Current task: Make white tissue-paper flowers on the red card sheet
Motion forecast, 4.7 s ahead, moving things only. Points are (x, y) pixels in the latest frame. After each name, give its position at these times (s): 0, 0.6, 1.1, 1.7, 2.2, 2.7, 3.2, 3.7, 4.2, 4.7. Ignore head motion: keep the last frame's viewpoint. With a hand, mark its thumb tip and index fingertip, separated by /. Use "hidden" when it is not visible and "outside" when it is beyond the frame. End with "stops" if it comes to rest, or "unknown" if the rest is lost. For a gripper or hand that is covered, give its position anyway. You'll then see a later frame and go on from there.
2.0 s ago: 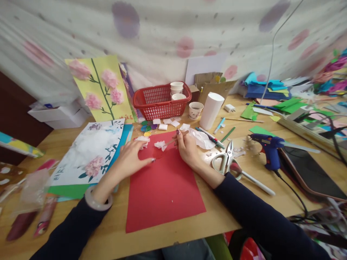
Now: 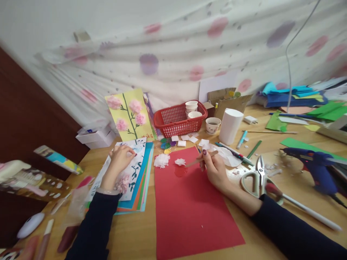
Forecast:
thin wooden stick: (201, 159) (198, 160) (198, 156) (194, 161) (189, 163) (188, 163) (192, 161) (197, 159) (195, 162) (196, 162)
small white tissue square: hidden (137, 157) (171, 167) (182, 165) (182, 162) hidden hidden hidden hidden hidden
left hand: (133, 153)/(134, 155) (136, 150)/(134, 153) (168, 164)/(168, 166) (180, 162)/(181, 164) (178, 162)/(181, 163) (177, 182)/(173, 158) (179, 182)/(174, 160) (126, 164)/(125, 162) (124, 164)/(124, 165) (120, 164)/(120, 165)
right hand: (204, 151)/(201, 165) (201, 153)/(198, 165) (201, 151)/(197, 160) (196, 157)/(193, 164) (189, 162)/(192, 169) (188, 163)/(191, 171) unknown

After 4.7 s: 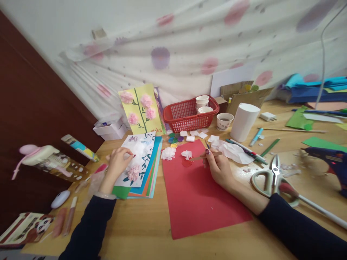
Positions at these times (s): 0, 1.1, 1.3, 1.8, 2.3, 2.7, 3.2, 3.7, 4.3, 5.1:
thin wooden stick: (204, 157) (204, 155) (200, 157) (203, 154) (195, 157) (192, 159) (201, 156) (210, 153) stops
small white tissue square: hidden (138, 154) (154, 157) (184, 158) (188, 154) hidden hidden hidden hidden hidden
left hand: (131, 154)/(132, 155) (137, 151)/(135, 150) (153, 155)/(151, 154) (182, 156)/(183, 153) (184, 154)/(185, 150) (182, 169)/(180, 146) (182, 169)/(180, 146) (127, 138)/(126, 136) (138, 153)/(134, 156) (142, 152)/(143, 148)
right hand: (207, 151)/(206, 163) (206, 152)/(204, 163) (203, 153)/(203, 163) (209, 150)/(204, 159) (197, 156)/(198, 163) (194, 159)/(195, 165) unknown

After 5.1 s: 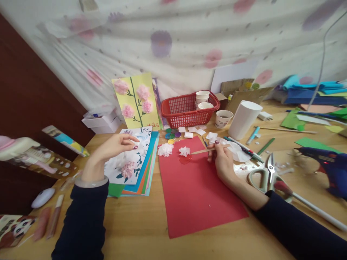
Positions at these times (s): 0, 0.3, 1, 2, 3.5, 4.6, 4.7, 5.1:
thin wooden stick: (208, 149) (212, 150) (210, 147) (201, 149) (212, 146) (203, 150) stops
small white tissue square: (139, 149) (183, 158) (191, 150) hidden hidden hidden hidden hidden
small white tissue square: hidden hidden hidden hidden (138, 147) (187, 162) (188, 159) (188, 155)
left hand: (138, 148)/(139, 144) (181, 154)/(181, 154) (189, 148)/(190, 145) (178, 171)/(171, 151) (135, 143)/(135, 146) (184, 158)/(184, 159) (185, 155)/(185, 157) (186, 150)/(186, 152)
right hand: (215, 141)/(209, 148) (222, 142)/(211, 151) (216, 141)/(209, 150) (203, 141)/(200, 154) (220, 139)/(209, 146) (209, 143)/(202, 152) stops

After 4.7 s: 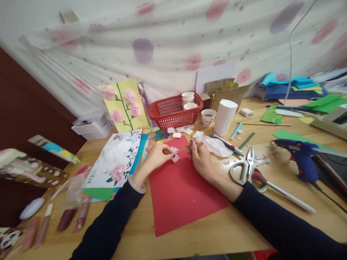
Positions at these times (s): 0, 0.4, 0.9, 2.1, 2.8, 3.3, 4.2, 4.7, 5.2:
thin wooden stick: (188, 147) (187, 148) (181, 150) (193, 146) (192, 150) (199, 145) (187, 148) (185, 147) (190, 145)
small white tissue square: hidden hidden hidden hidden (158, 162) (180, 152) hidden hidden hidden
left hand: (172, 155)/(173, 156) (173, 150)/(173, 152) (167, 168)/(162, 146) (131, 157)/(132, 156) (153, 160)/(156, 161) (175, 152)/(178, 153) (167, 172)/(160, 155) (168, 173)/(162, 157) (135, 154)/(137, 154)
right hand: (191, 141)/(189, 151) (191, 142)/(187, 151) (183, 148)/(185, 156) (196, 140)/(191, 147) (196, 142)/(190, 151) (206, 136)/(198, 145) (189, 141)/(189, 151) (187, 140)/(187, 151) (195, 138)/(190, 146)

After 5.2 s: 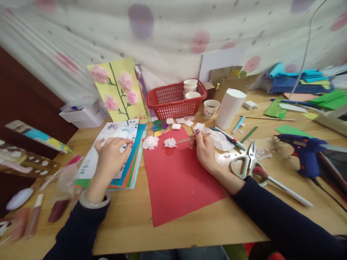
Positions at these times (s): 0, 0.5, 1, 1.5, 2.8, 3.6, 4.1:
thin wooden stick: (191, 138) (190, 141) (192, 140) (201, 137) (188, 141) (195, 139) (187, 141)
small white tissue square: hidden hidden (135, 140) (175, 142) hidden hidden hidden
left hand: (131, 145)/(134, 145) (132, 134)/(132, 135) (130, 135)/(129, 137) (170, 139)/(171, 144) (164, 170)/(159, 153) (137, 138)/(137, 137) (130, 133)/(130, 136)
right hand: (198, 130)/(191, 139) (198, 130)/(193, 140) (200, 131)/(193, 142) (210, 129)/(198, 139) (190, 134)/(189, 145) (202, 130)/(193, 138) (190, 134)/(191, 148)

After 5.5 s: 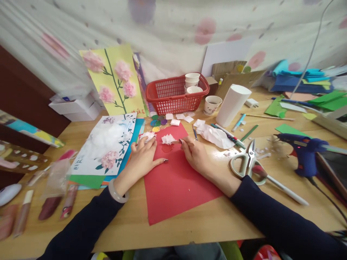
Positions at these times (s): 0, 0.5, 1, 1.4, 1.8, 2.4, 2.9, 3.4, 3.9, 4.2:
thin wooden stick: (179, 142) (190, 141) (188, 142) (185, 140) (189, 139) (180, 142) (186, 141) (192, 141) (188, 144) (192, 144)
red card sheet: (179, 175) (179, 175) (179, 175) (179, 175) (179, 175) (179, 175) (179, 175) (184, 178) (194, 180) (196, 185)
small white tissue square: hidden hidden hidden (161, 149) (172, 146) hidden hidden hidden hidden hidden
left hand: (164, 157)/(159, 142) (158, 153)/(155, 142) (121, 138)/(124, 139) (158, 148)/(159, 149) (170, 142)/(172, 144) (164, 157)/(160, 136) (165, 157)/(158, 141) (176, 160)/(165, 147) (186, 166)/(174, 158) (154, 156)/(152, 159)
right hand: (182, 142)/(182, 148) (196, 136)/(190, 145) (193, 136)/(188, 147) (189, 136)/(187, 145) (193, 135)/(190, 144) (182, 141)/(181, 149) unknown

